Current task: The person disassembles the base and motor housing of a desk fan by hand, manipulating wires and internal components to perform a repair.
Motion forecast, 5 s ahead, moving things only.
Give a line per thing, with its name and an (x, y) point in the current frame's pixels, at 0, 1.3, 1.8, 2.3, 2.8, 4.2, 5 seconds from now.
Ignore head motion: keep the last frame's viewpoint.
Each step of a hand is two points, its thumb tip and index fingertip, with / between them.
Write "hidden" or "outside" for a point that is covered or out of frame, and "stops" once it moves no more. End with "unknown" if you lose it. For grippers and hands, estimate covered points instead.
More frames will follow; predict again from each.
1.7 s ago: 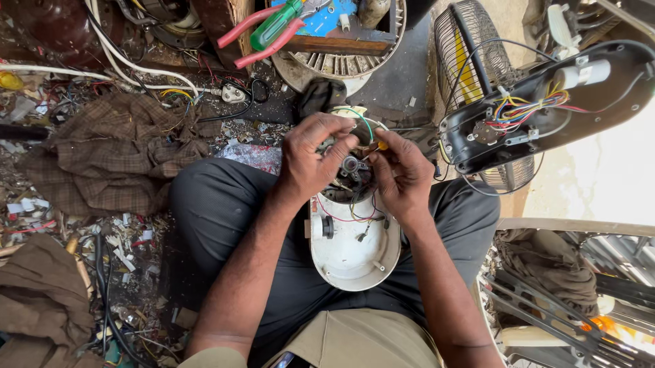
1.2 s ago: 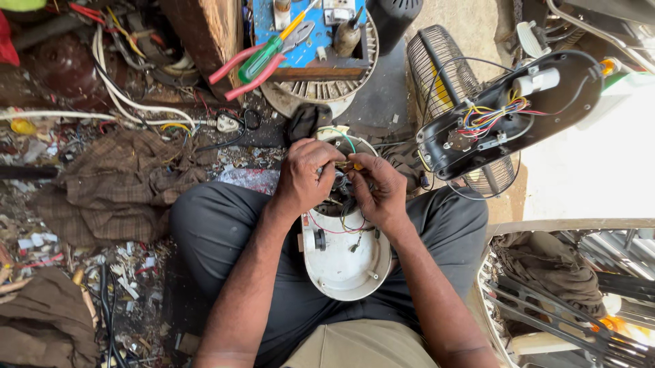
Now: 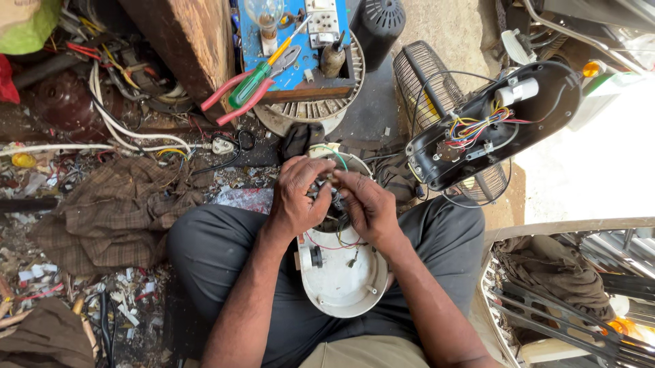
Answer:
left hand: (326, 183)/(330, 167) (345, 189)/(336, 169) (349, 202)/(349, 186) (348, 194)/(349, 177) (347, 199)/(348, 179) (341, 192)/(349, 174) (334, 189)/(341, 178)
right hand: (341, 192)/(338, 174) (337, 194)/(347, 155) (341, 207)/(353, 146) (339, 199)/(344, 187) (340, 201)/(343, 184) (334, 197)/(339, 185) (337, 202)/(341, 194)

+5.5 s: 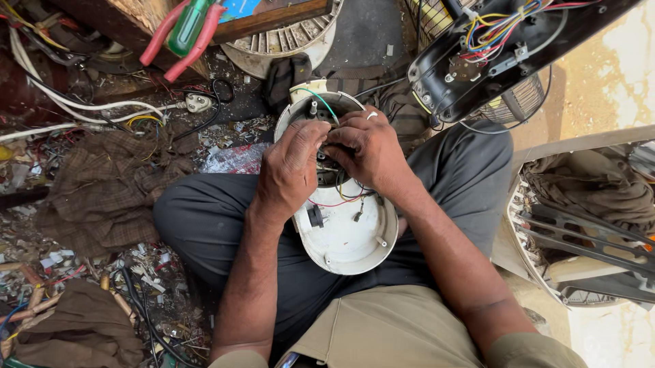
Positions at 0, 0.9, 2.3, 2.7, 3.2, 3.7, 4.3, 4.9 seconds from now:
left hand: (318, 138)/(323, 125) (322, 155)/(347, 125) (323, 148)/(325, 132) (329, 154)/(333, 132) (334, 158)/(336, 130) stops

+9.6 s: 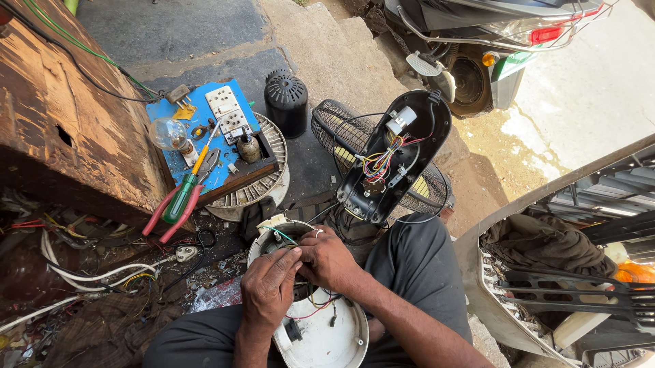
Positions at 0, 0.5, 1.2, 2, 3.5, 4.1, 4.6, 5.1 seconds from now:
white fan motor housing with wires: (309, 298) (309, 299) (308, 298) (309, 299) (294, 303) (293, 297) stops
left hand: (299, 264)/(296, 249) (299, 263)/(298, 247) (298, 263)/(297, 249) (292, 262)/(294, 249) (246, 258)/(241, 253) stops
right hand: (295, 269)/(296, 257) (294, 268)/(296, 258) (294, 268)/(297, 257) (292, 269)/(294, 258) (283, 272)/(281, 263) (259, 330)/(279, 305) outside/(275, 310) (259, 367)/(260, 304)

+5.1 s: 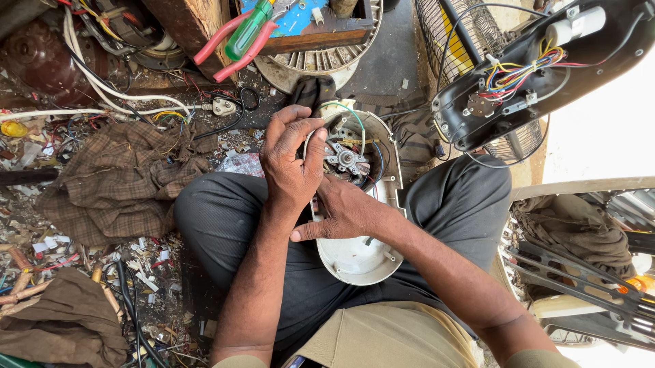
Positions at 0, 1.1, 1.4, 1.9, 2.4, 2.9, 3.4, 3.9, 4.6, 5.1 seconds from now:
left hand: (322, 132)/(319, 122) (321, 131)/(320, 123) (321, 131)/(319, 122) (321, 130)/(319, 123) (323, 131)/(320, 123) (324, 132)/(320, 124) (323, 133)/(320, 124) (325, 132)/(321, 124) (355, 159)/(357, 147) (335, 142)/(345, 132)
right hand: (297, 244)/(304, 185) (298, 245)/(309, 185) (296, 239)/(309, 181) (294, 240)/(310, 180) (295, 244)/(309, 182) (295, 250)/(312, 186) (294, 248)/(318, 185) (302, 234)/(322, 192) (365, 168)/(366, 143) (362, 156)/(365, 139)

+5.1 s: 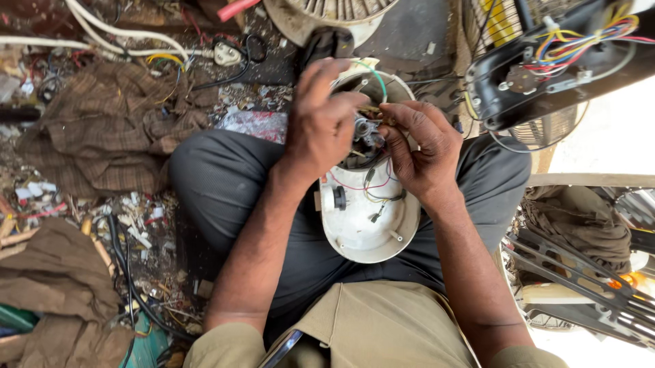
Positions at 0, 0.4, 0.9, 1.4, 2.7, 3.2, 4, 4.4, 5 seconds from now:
left hand: (349, 108)/(361, 97) (355, 128)/(367, 122) (362, 127)/(363, 118) (361, 128)/(365, 118) (356, 126)/(368, 119) (353, 127)/(367, 119) (361, 127)/(364, 117) (363, 129)/(364, 117) (368, 128)/(362, 121)
right hand: (381, 125)/(387, 106) (380, 123)/(378, 106) (385, 126)/(369, 114) (370, 130)/(376, 111) (379, 124)/(380, 113) (373, 121)/(379, 107) (370, 127)/(371, 106) (367, 126)/(370, 107) (378, 123)/(388, 108)

